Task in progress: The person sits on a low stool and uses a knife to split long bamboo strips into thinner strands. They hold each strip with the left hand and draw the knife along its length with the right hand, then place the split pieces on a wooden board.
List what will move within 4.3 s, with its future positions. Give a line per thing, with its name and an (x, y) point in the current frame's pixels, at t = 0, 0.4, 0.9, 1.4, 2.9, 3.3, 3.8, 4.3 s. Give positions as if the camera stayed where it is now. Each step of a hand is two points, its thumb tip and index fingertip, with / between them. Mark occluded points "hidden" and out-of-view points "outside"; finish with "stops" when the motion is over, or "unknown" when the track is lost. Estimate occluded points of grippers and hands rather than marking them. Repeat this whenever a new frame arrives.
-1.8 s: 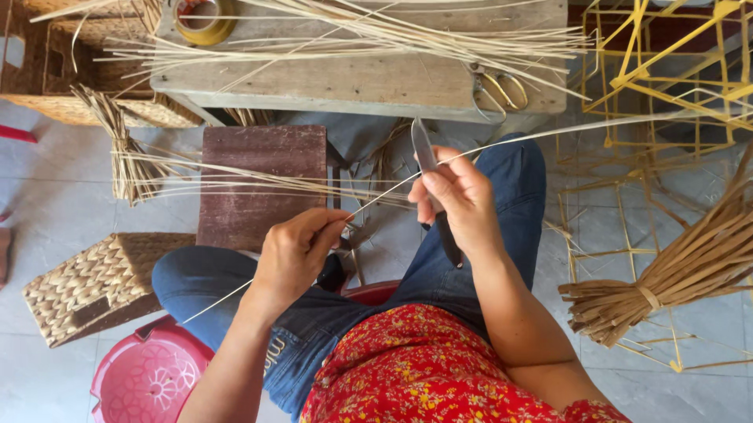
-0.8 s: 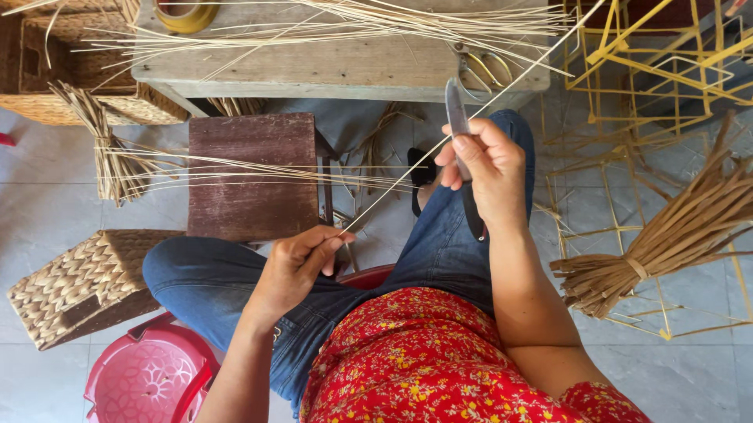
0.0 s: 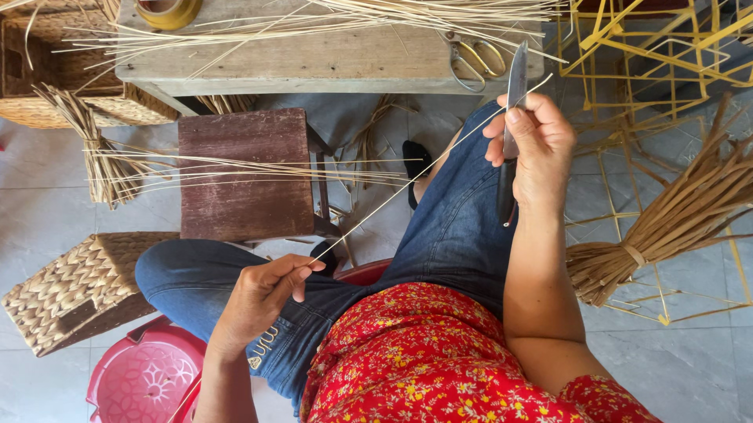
black-handled knife: (512, 135) (515, 134) (520, 131) (542, 124) (457, 169) (511, 151) (431, 198) (430, 174)
long thin bamboo strip: (406, 186) (404, 190) (405, 191) (388, 211) (392, 185) (387, 203) (369, 174) (387, 181)
left hand: (309, 270)/(321, 265) (307, 274)/(318, 268) (304, 278)/(315, 272) (299, 275)/(311, 269) (326, 261)/(343, 264) (311, 270)/(328, 273) (341, 222)/(360, 220) (346, 233)/(362, 233)
right hand: (511, 108)/(503, 102) (516, 108)/(508, 102) (522, 105)/(514, 96) (549, 94)/(562, 63) (446, 149)/(445, 128) (509, 123)/(511, 104) (420, 191)/(409, 156) (421, 169)/(415, 143)

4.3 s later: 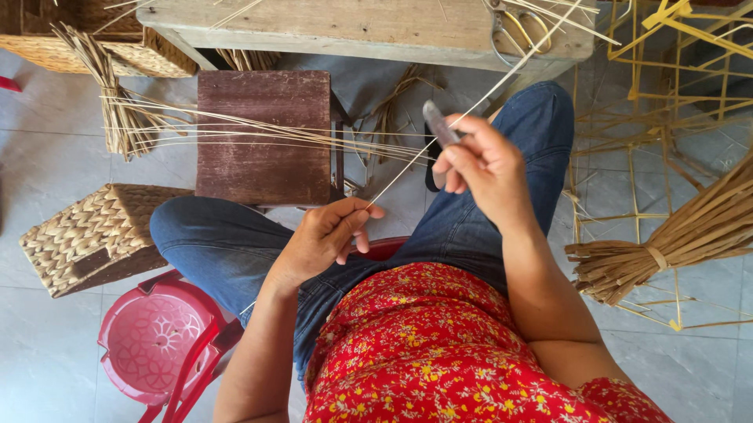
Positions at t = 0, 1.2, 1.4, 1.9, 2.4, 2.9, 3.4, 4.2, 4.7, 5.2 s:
black-handled knife: (459, 159) (484, 139) (447, 173) (425, 192) (452, 163) (425, 182) (449, 154) (420, 175) (406, 200) (436, 165)
long thin bamboo strip: (412, 162) (421, 152) (412, 161) (412, 155) (411, 157) (414, 148) (413, 146) (408, 142) (394, 149) (403, 148)
left hand: (364, 212)/(380, 214) (367, 208)/(384, 213) (374, 198)/(392, 199) (372, 197)/(387, 196) (373, 195)/(390, 199) (369, 194)/(382, 192) (371, 200)/(381, 196) (374, 195)/(383, 189) (374, 189)/(377, 196) (366, 200)/(377, 210)
right hand: (449, 152)/(446, 124) (475, 122)/(473, 102) (436, 166)/(426, 135) (410, 183)/(400, 163) (440, 158)/(430, 123) (410, 180)/(398, 156) (436, 143)/(429, 123) (410, 171)/(400, 151) (398, 194)/(380, 161) (421, 156)/(412, 131)

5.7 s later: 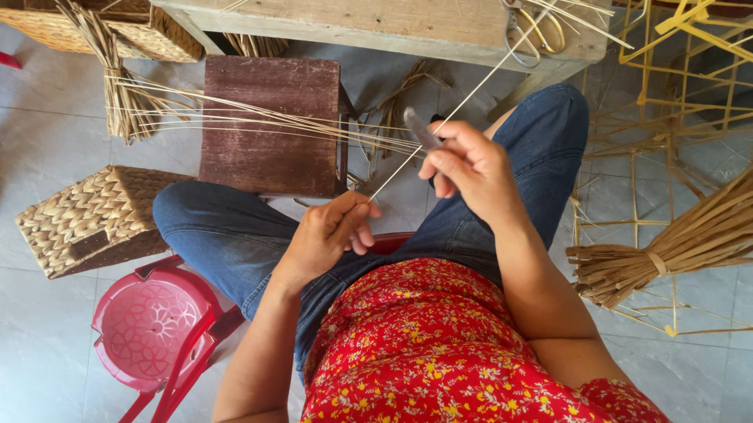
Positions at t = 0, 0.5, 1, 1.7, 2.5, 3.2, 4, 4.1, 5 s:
black-handled knife: (449, 165) (500, 142) (515, 138) (511, 155) (577, 126) (507, 154) (479, 143) (479, 143) (466, 149)
long thin bamboo strip: (412, 155) (431, 158) (456, 136) (460, 145) (269, 98) (289, 117) hidden hidden hidden
left hand: (363, 204)/(375, 214) (325, 242)/(335, 255) (277, 257)/(288, 251) (410, 195)/(419, 179) (143, 97)/(147, 102) (221, 110)/(236, 94) (292, 22)/(294, 11) outside outside
right hand: (433, 156)/(426, 132) (490, 123)/(490, 101) (510, 114)/(512, 92) (504, 127)/(506, 103) (590, 90)/(597, 72) (507, 116)/(503, 104) (474, 107)/(464, 101) (474, 108)/(465, 102) (456, 115)/(448, 113)

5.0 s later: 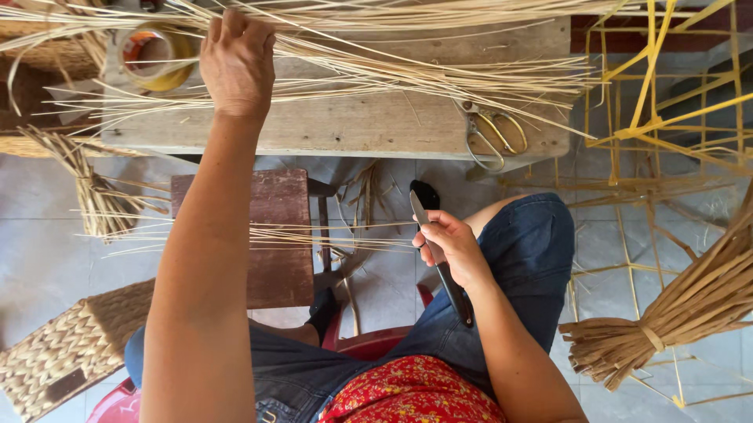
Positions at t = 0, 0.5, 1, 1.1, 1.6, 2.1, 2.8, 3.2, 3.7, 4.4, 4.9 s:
black-handled knife: (439, 258) (436, 265) (428, 305) (436, 303) (438, 310) (553, 278) (457, 311) (541, 281) (410, 351) (540, 284) (408, 349)
long thin bamboo strip: hidden hidden (339, 300) (359, 303) (372, 308) (345, 325) (374, 328) (348, 344) (369, 342) (319, 345) (367, 337)
left hand: (270, 34)/(267, 36) (254, 191)/(254, 186) (292, 350)/(297, 336) (289, 361)/(297, 349) (329, 360)/(338, 348) (298, 383)/(308, 371) (336, 370)/(346, 360) (316, 380)/(327, 368) (353, 359)/(368, 352) (290, 383)/(306, 377) (349, 358)/(362, 349)
right hand: (425, 226)/(417, 221) (418, 232)/(410, 219) (414, 279)/(403, 234) (420, 277)/(409, 241) (420, 287)/(416, 254) (558, 242)/(560, 220) (441, 288)/(432, 260) (546, 242)/(546, 218) (393, 348)/(374, 308) (543, 247)/(543, 220) (387, 340)/(373, 309)

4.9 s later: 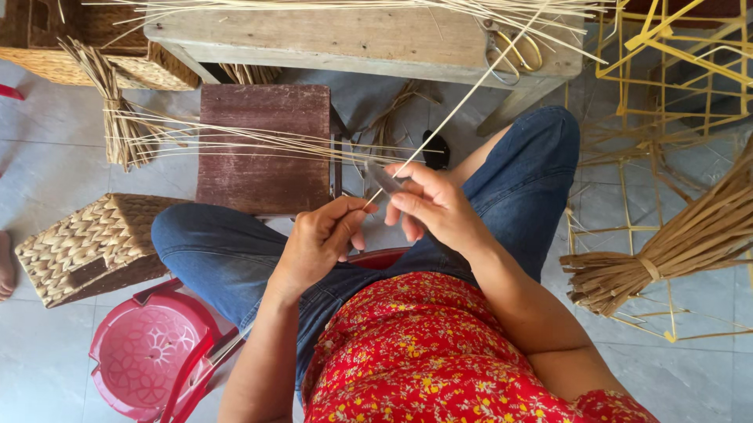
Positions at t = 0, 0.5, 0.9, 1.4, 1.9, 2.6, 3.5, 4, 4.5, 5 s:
black-handled knife: (414, 209) (494, 169) (563, 154) (435, 187) (419, 188) (451, 165) (399, 195) (442, 167) (457, 156) (387, 199)
long thin bamboo strip: (376, 196) (361, 210) (293, 214) (398, 168) (387, 171) (401, 156) (381, 159) (385, 165) (390, 153) (359, 178)
left hand: (359, 213)/(372, 211) (311, 243)/(325, 240) (281, 231)/(297, 227) (364, 202)/(377, 195) (353, 208)/(364, 205) (350, 207)/(362, 199) (350, 198)/(360, 196) (343, 211)/(352, 210) (335, 207)/(335, 194) (335, 217)/(349, 219)
right hand: (396, 198)/(383, 173) (487, 138)/(482, 119) (572, 114)/(573, 90) (417, 175)/(408, 146) (404, 176)/(395, 152) (435, 146)/(428, 115) (381, 188)/(368, 166) (424, 145)/(418, 117) (441, 125)/(435, 102) (366, 189)/(353, 170)

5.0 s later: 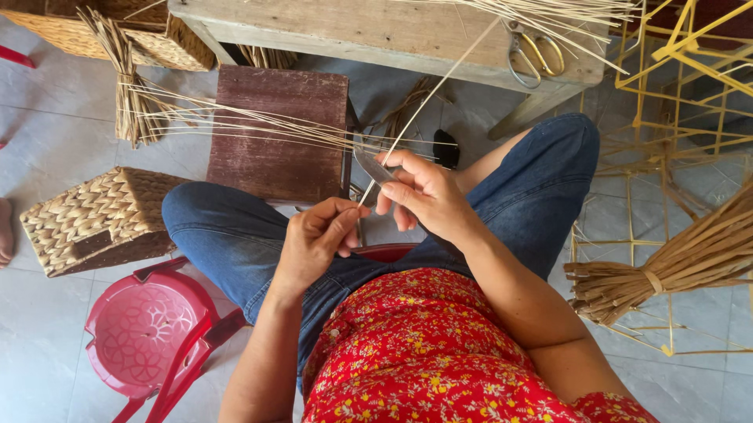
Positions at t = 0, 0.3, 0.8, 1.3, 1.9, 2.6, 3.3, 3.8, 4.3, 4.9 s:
black-handled knife: (406, 197) (430, 182) (434, 181) (431, 185) (428, 189) (440, 182) (513, 165) (524, 184) (470, 181) (487, 206)
long thin bamboo strip: (379, 174) (376, 178) (380, 180) (393, 159) (383, 173) (390, 168) (359, 200) (329, 191) (377, 196) (343, 205)
left hand: (352, 211)/(365, 214) (336, 226)/(350, 234) (345, 224)/(353, 217) (359, 200)/(359, 188) (354, 223)/(360, 200) (334, 217)/(342, 197) (307, 235)/(320, 226) (318, 215)/(330, 203) (334, 234)/(347, 227) (323, 240)/(338, 233)
right hand: (386, 186)/(374, 165) (410, 160)/(403, 139) (414, 158)/(407, 135) (411, 163)/(403, 142) (407, 166)/(398, 146) (425, 159)/(418, 136) (507, 132)/(501, 114) (522, 145)/(517, 114) (458, 152)/(449, 128) (473, 166)/(467, 123)

